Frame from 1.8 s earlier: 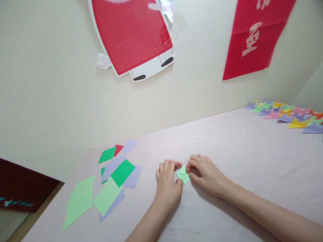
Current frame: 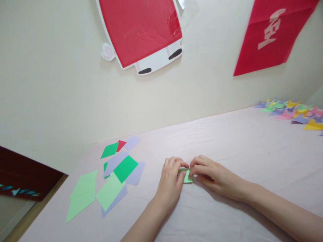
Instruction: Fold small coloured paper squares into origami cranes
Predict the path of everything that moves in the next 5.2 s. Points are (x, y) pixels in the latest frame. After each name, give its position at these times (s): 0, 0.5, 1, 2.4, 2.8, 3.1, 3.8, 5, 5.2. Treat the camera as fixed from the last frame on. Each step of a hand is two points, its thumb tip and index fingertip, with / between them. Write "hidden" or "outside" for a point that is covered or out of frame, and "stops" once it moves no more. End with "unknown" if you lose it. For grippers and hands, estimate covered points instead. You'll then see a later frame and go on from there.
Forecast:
left hand: (182, 172)/(190, 170) (179, 192)/(188, 179) (178, 198)/(184, 190) (180, 194)/(186, 184) (180, 195)/(187, 184) (178, 195)/(187, 184) (180, 197)/(186, 189) (183, 189)/(189, 182) (186, 187)/(188, 184)
right hand: (200, 174)/(192, 181) (191, 178)/(191, 182) (189, 174)/(191, 180) (189, 173)/(190, 178) (190, 174)/(188, 176) (191, 178)/(185, 174) (202, 175)/(188, 172) (199, 179)/(193, 180) (193, 188)/(190, 187)

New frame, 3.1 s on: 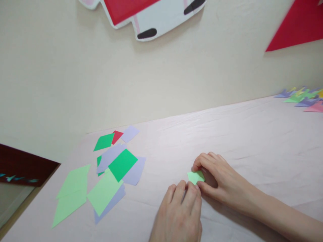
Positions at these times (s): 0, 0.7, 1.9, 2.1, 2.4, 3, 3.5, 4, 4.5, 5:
light green folded origami paper: (195, 178) (198, 180) (199, 184) (200, 184) (199, 189) (199, 184) stops
left hand: (190, 202)/(199, 188) (191, 205)/(199, 193) (194, 193)/(202, 186) (198, 191)/(200, 187) (195, 205)/(198, 193) (193, 190)/(199, 197) (190, 186)/(195, 194) (188, 183)/(193, 187) stops
right hand: (204, 180)/(197, 176) (218, 178)/(200, 173) (216, 184)/(208, 185) (207, 194)/(204, 192) (206, 189)/(201, 194) (207, 188)/(205, 194) (203, 180)/(205, 187) (204, 178)/(205, 185) (204, 178)/(204, 184) (207, 178)/(203, 184)

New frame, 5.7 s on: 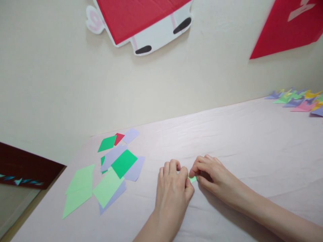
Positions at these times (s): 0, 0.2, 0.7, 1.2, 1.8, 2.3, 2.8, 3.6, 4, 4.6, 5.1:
light green folded origami paper: (192, 179) (192, 179) (188, 179) (186, 179) (190, 177) (195, 168) (196, 176) (194, 173) (202, 171) (195, 168) (194, 179)
left hand: (181, 179)/(186, 179) (181, 179)/(186, 180) (181, 187)/(186, 178) (180, 185)/(185, 177) (179, 175)/(186, 178) (192, 164)/(192, 169) (195, 166)/(192, 171) (195, 173)/(190, 172) (194, 174)/(193, 177) (189, 167)/(189, 170) (186, 181)/(195, 175)
right hand: (201, 176)/(192, 180) (200, 176)/(193, 181) (201, 177)/(191, 181) (201, 176)/(190, 181) (197, 180)/(193, 180) (198, 166)/(202, 173) (196, 169)/(200, 178) (197, 168)/(201, 177) (195, 168)/(196, 171) (199, 163)/(204, 171) (200, 175)/(195, 175)

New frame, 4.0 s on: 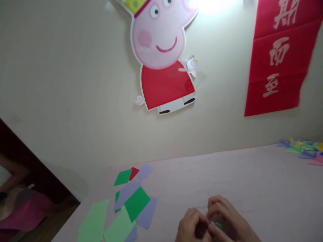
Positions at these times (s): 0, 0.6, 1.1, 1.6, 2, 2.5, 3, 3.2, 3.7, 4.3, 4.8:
light green folded origami paper: (218, 227) (210, 221) (211, 238) (210, 232) (214, 233) (216, 234) (213, 234) (209, 233) (213, 235) (210, 214) (212, 221)
left hand: (209, 230)/(209, 235) (204, 218)/(204, 224) (202, 238)/(211, 231) outside/(210, 232) (202, 228)/(209, 233) (209, 222)/(211, 229) (206, 221)/(209, 230) (205, 220)/(209, 227) (213, 225)/(212, 229) (212, 215)/(203, 201) (226, 227)/(223, 218)
right hand: (209, 221)/(211, 226) (213, 216)/(219, 227) (217, 233)/(212, 232) (217, 227)/(218, 237) (225, 228)/(219, 235) (216, 220)/(214, 228) (213, 225)/(217, 229) (213, 223)/(215, 226) (212, 225)/(216, 228) (214, 210)/(220, 217) (215, 215)/(213, 219)

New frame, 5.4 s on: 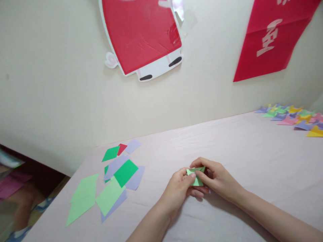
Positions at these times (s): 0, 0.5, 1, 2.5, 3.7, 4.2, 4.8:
light green folded origami paper: (196, 176) (191, 177) (191, 175) (190, 171) (189, 180) stops
left hand: (201, 173)/(202, 174) (194, 169)/(194, 178) (193, 168)/(194, 178) (189, 168)/(184, 172) (184, 181)/(191, 187) (188, 178)/(190, 182) (187, 176)/(190, 177)
right hand: (195, 171)/(192, 172) (194, 167)/(197, 175) (196, 164)/(199, 172) (198, 159)/(203, 169) (195, 178)/(196, 184) (194, 174)/(193, 180) (190, 171)/(194, 176)

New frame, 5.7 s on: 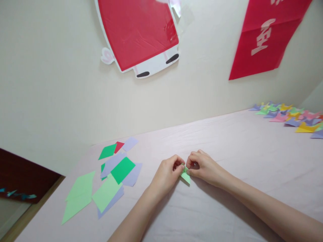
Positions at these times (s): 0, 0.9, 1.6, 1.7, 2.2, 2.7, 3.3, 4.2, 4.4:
light green folded origami paper: (185, 175) (185, 175) (187, 164) (186, 165) (188, 167) (186, 164) (185, 163) (186, 167) (184, 168)
left hand: (183, 167)/(186, 168) (184, 164)/(186, 171) (194, 169)/(194, 163) (194, 170)/(194, 165) (192, 164)/(191, 166) (187, 159)/(186, 165) (186, 159)/(185, 164) (196, 189)/(192, 170) (198, 190)/(191, 171)
right hand: (189, 170)/(189, 171) (188, 169)/(189, 171) (187, 163)/(186, 163) (186, 162)/(186, 165) (187, 162)/(183, 166) (188, 158)/(191, 164) (188, 156)/(193, 164) (188, 160)/(190, 163) (190, 162)/(189, 159)

